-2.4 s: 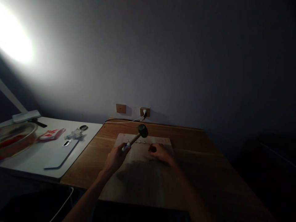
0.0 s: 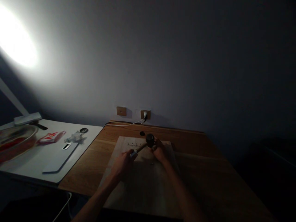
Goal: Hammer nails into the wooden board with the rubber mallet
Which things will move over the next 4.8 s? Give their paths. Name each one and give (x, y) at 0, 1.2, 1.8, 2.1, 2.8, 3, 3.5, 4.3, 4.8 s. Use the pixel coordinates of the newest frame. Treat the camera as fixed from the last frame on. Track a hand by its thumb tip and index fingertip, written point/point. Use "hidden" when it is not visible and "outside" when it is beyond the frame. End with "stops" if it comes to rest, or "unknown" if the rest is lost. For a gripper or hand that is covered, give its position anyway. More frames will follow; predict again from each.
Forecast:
rubber mallet with black head: (140, 149) (134, 147) (125, 145) (124, 145) (125, 145) (126, 146) (127, 147) (137, 146) (129, 146)
left hand: (135, 154)/(135, 155) (131, 153)/(129, 152) (120, 152)/(120, 152) (119, 152)/(119, 151) (120, 152)/(120, 152) (121, 153)/(120, 153) (121, 154)/(121, 153) (133, 152)/(131, 152) (126, 151)/(125, 152)
right hand: (151, 147)/(151, 139) (161, 147)/(159, 145) (149, 144)/(147, 138) (148, 147)/(146, 141) (148, 146)/(145, 140) (148, 146)/(145, 144) (148, 146)/(145, 143) (144, 145)/(149, 134) (140, 156)/(140, 149)

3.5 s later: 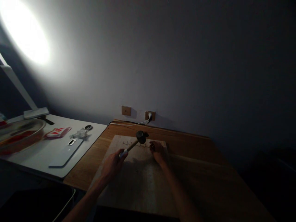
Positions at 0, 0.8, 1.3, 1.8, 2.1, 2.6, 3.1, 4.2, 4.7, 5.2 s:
rubber mallet with black head: (131, 147) (144, 147) (135, 147) (135, 146) (135, 147) (134, 146) (135, 146) (150, 148) (145, 148) (132, 168)
left hand: (126, 153)/(125, 153) (137, 152)/(135, 153) (130, 151)/(129, 152) (131, 152)/(130, 152) (130, 152)/(130, 152) (130, 153)/(130, 153) (131, 153)/(130, 153) (142, 153)/(139, 154) (136, 153)/(135, 153) (125, 170)/(128, 166)
right hand: (152, 147)/(149, 145) (148, 147)/(153, 136) (145, 157)/(144, 150) (145, 169)/(140, 165) (153, 155)/(151, 155) (157, 145)/(155, 145) (157, 149)/(154, 143) (153, 148)/(157, 138) (153, 149)/(158, 137) (163, 146)/(165, 138)

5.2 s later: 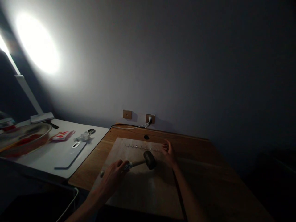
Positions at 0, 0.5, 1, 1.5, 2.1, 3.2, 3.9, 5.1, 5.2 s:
rubber mallet with black head: (133, 165) (151, 179) stops
square wooden board: (137, 175) (138, 171) (143, 171) (194, 182) (205, 184) (198, 182) (152, 179) stops
left hand: (127, 170)/(129, 167) (124, 175)/(127, 167) (112, 167)/(114, 163) (164, 188)/(163, 173) (158, 169)/(165, 167) (161, 180)/(169, 170) (131, 160)/(132, 155) (135, 140)/(134, 143) unknown
right hand: (163, 148)/(164, 140) (168, 169)/(165, 161) (172, 186)/(171, 177) (234, 197)/(229, 189) (268, 216)/(264, 210) (248, 204)/(249, 199) (190, 203)/(191, 191) (170, 144)/(170, 149) (168, 145)/(168, 151)

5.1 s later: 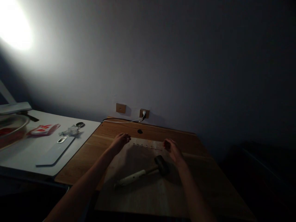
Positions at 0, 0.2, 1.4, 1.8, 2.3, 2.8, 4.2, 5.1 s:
bunch of small metal nails: (147, 147) (147, 147) (144, 146) (145, 146) (144, 145) hidden (139, 150) (137, 157)
right hand: (164, 138)/(163, 143) (162, 139)/(161, 144) (153, 144)/(155, 145) (151, 141)/(152, 142) (147, 143)/(150, 145) (152, 135)/(151, 139) (137, 134)/(135, 138) (174, 155)/(169, 156)

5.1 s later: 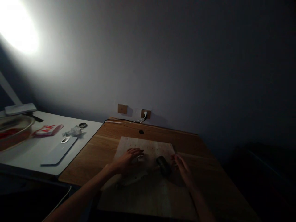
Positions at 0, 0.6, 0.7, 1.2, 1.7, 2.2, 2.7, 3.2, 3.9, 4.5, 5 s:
rubber mallet with black head: (145, 173) (145, 173) (145, 173) (145, 173) (145, 173) (145, 173) (145, 173) (145, 173) (151, 189) (174, 201) (164, 187)
square wooden board: (145, 174) (146, 173) (146, 173) (133, 165) (113, 156) (112, 156) (132, 165) (150, 179) (147, 180) stops
left hand: (140, 163)/(144, 156) (113, 181)/(116, 177) (113, 181)/(116, 176) (101, 171)/(102, 166) (79, 162)/(79, 158) (84, 164)/(82, 156) (101, 178)/(100, 165) (125, 193)/(128, 179) (137, 207)/(140, 199) (136, 158)/(137, 156) (147, 166)/(144, 168)
right hand: (176, 156)/(171, 157) (184, 183)/(183, 179) (184, 185)/(183, 180) (165, 181)/(165, 175) (138, 175)/(139, 166) (137, 177)/(136, 170) (163, 181)/(162, 178) (186, 187)/(185, 186) (165, 191)/(164, 201) (166, 179)/(167, 185) (161, 170)/(159, 171)

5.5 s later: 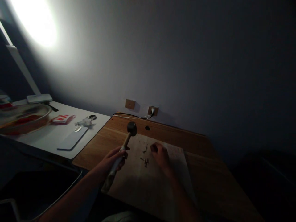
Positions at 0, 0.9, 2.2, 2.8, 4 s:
rubber mallet with black head: (123, 149) (118, 152) (123, 143) (128, 144) (126, 142)
left hand: (126, 151)/(128, 151) (113, 157)/(115, 153) (121, 147)/(122, 148) (125, 149)/(125, 146) (125, 147)/(125, 144)
right hand: (152, 146)/(151, 149) (141, 139)/(138, 137) (140, 142)/(139, 136) (147, 145)/(147, 136) (145, 142)/(142, 142)

